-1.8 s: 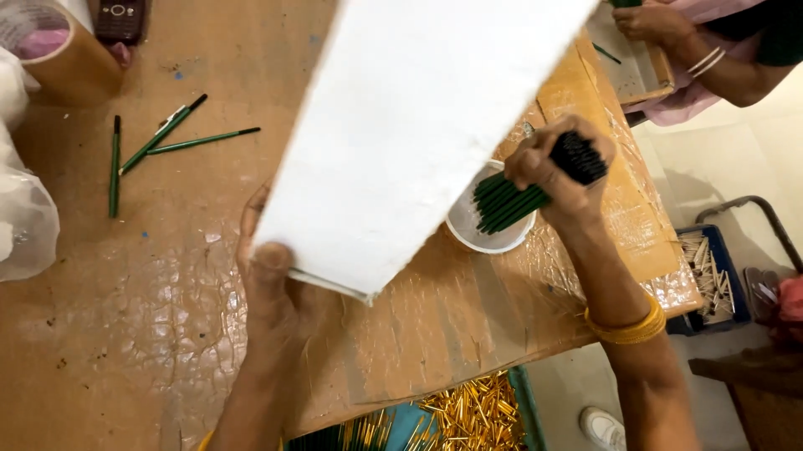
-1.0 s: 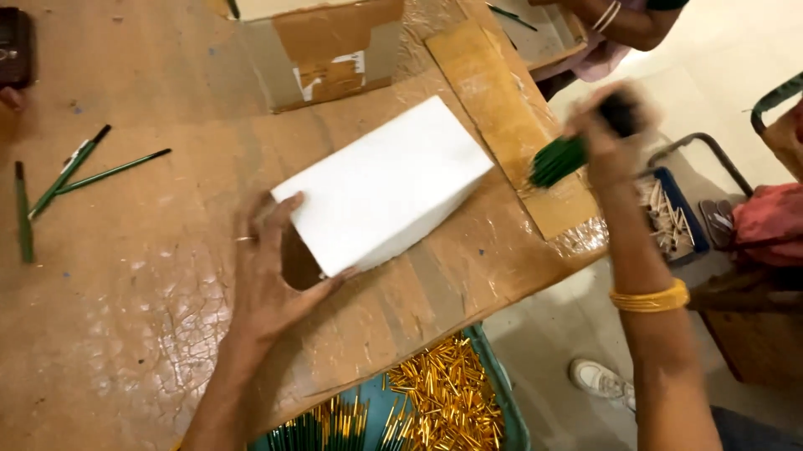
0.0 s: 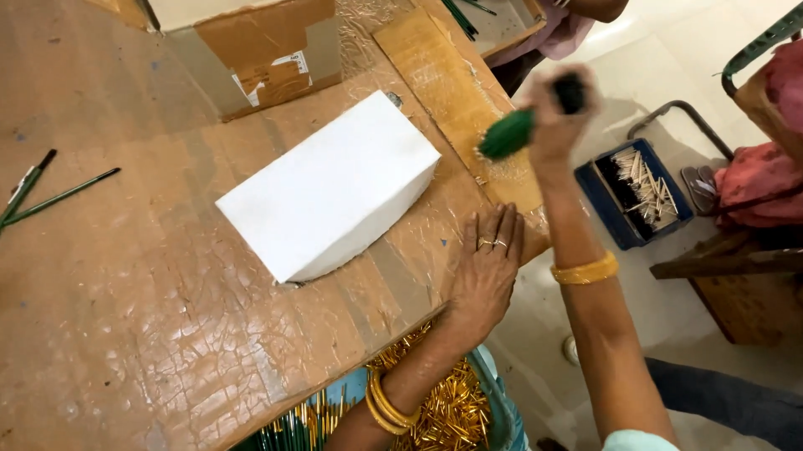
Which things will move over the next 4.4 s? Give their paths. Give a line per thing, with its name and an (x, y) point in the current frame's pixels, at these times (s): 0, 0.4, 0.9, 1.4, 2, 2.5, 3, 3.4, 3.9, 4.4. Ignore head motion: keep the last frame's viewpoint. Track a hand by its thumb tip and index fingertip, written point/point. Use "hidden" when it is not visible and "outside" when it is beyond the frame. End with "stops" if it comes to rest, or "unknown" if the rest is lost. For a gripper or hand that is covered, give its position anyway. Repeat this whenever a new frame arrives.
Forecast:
bundle of green brush handles: (533, 119) (518, 86) (555, 159) (494, 372) outside outside outside outside outside outside
left hand: (501, 270)/(516, 216) (499, 271)/(516, 221) (499, 277)/(512, 236) (463, 435)/(492, 412) outside outside outside outside outside outside
right hand: (535, 73)/(546, 78) (513, 44)/(524, 46) (544, 122)/(567, 125) (499, 397)/(498, 392) outside (378, 379)/(370, 373) (405, 419)/(400, 424) (404, 438)/(403, 444) (402, 427)/(384, 419) (387, 430)/(385, 430)

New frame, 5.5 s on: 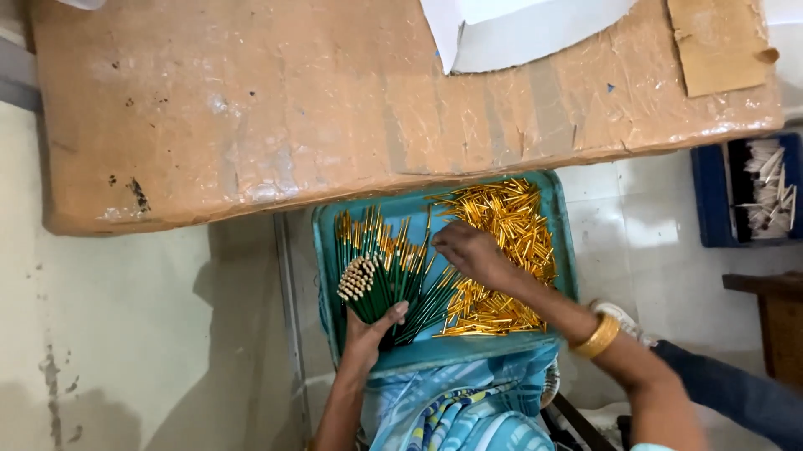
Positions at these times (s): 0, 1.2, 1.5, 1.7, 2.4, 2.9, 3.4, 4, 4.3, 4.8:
bundle of green brush handles: (369, 294) (377, 305) (371, 295) (376, 288) (401, 299) (375, 300) (381, 292) (369, 302) (372, 288) (414, 312)
left hand: (403, 306)/(393, 292) (400, 320)/(388, 305) (397, 311)/(390, 303) (406, 302)/(398, 292) (420, 302)/(411, 290) (402, 315)/(395, 309) (413, 305)/(412, 297) (397, 311)/(390, 307) (404, 302)/(401, 294) (413, 320)/(409, 297)
right hand: (444, 251)/(437, 244) (450, 212)/(435, 201) (456, 209)/(443, 190) (467, 209)/(456, 196) (446, 246)/(445, 251) (438, 209)/(429, 198) (452, 240)/(448, 246) (442, 219)/(431, 206) (441, 230)/(438, 228) (445, 255)/(445, 258)

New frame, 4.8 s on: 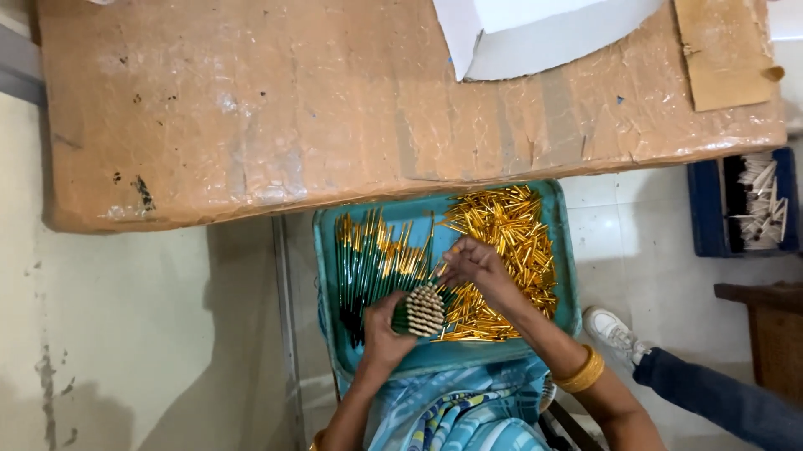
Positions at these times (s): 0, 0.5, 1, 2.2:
bundle of green brush handles: (418, 313) (386, 298) (387, 294) (383, 309)
left hand: (417, 321)/(413, 298) (413, 314)/(406, 310) (415, 311)/(410, 298) (408, 320)/(398, 315)
right hand: (449, 257)/(449, 260) (452, 224)/(455, 221) (478, 220)/(463, 207) (451, 245)/(437, 229)

